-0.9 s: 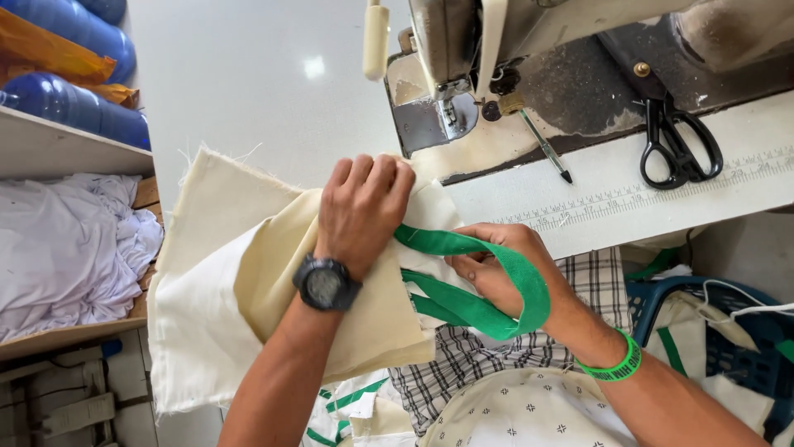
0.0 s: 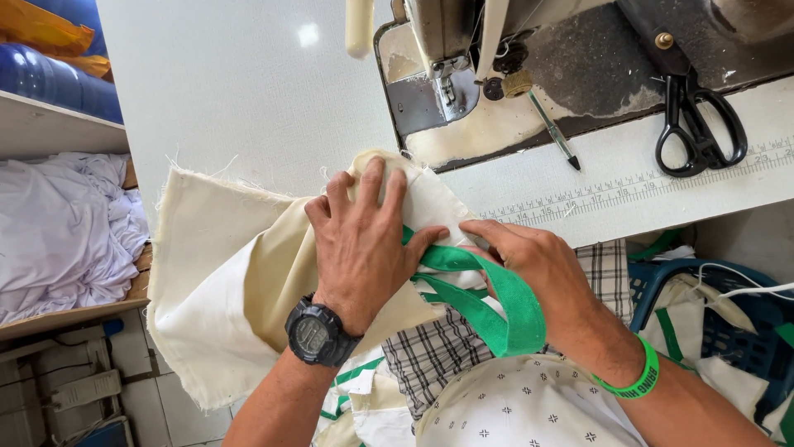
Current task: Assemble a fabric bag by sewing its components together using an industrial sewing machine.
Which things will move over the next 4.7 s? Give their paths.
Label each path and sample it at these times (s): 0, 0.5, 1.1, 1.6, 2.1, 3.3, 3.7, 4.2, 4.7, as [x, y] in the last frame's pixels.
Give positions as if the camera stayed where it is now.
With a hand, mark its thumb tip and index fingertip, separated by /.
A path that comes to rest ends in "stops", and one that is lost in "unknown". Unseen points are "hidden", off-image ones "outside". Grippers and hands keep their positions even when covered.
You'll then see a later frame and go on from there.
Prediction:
cream fabric bag with green handles: [298, 276] [297, 270] [282, 284] [280, 279] [268, 278] [250, 201] [244, 185] [248, 182] [215, 192]
left hand: [445, 231]/[395, 181] [449, 249]/[389, 163] [443, 256]/[376, 165] [437, 259]/[377, 168] [400, 256]/[364, 196] [226, 25]/[230, 23] [373, 144]/[346, 130] [418, 158]/[423, 119] [308, 234]/[334, 213]
right hand: [465, 254]/[459, 226] [487, 311]/[472, 274] [548, 318]/[512, 276] [574, 221]/[575, 210] [385, 216]/[383, 200] [426, 215]/[415, 209] [444, 232]/[424, 205] [427, 224]/[425, 212] [409, 240]/[404, 207]

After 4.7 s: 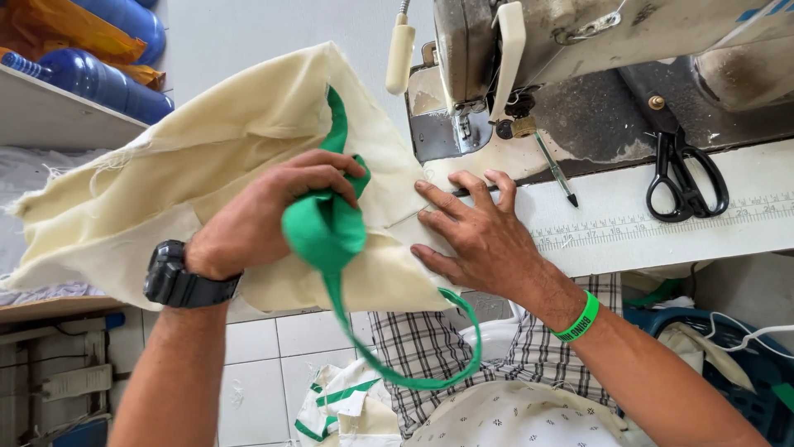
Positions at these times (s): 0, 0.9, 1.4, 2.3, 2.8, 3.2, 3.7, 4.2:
cream fabric bag with green handles: [254, 180] [269, 207] [264, 211] [264, 207] [258, 205] [257, 209] [291, 253] [291, 256]
left hand: [332, 224]/[358, 206] [439, 293]/[406, 215] [440, 291]/[411, 208] [425, 241]/[396, 187] [425, 237]/[396, 191] [424, 236]/[395, 182] [432, 240]/[410, 154] [457, 241]/[393, 167]
right hand: [420, 245]/[417, 214] [413, 250]/[422, 220] [452, 294]/[450, 273] [437, 357]/[446, 293] [413, 297]/[416, 250] [375, 343]/[357, 322] [481, 378]/[480, 371] [471, 371]/[469, 361]

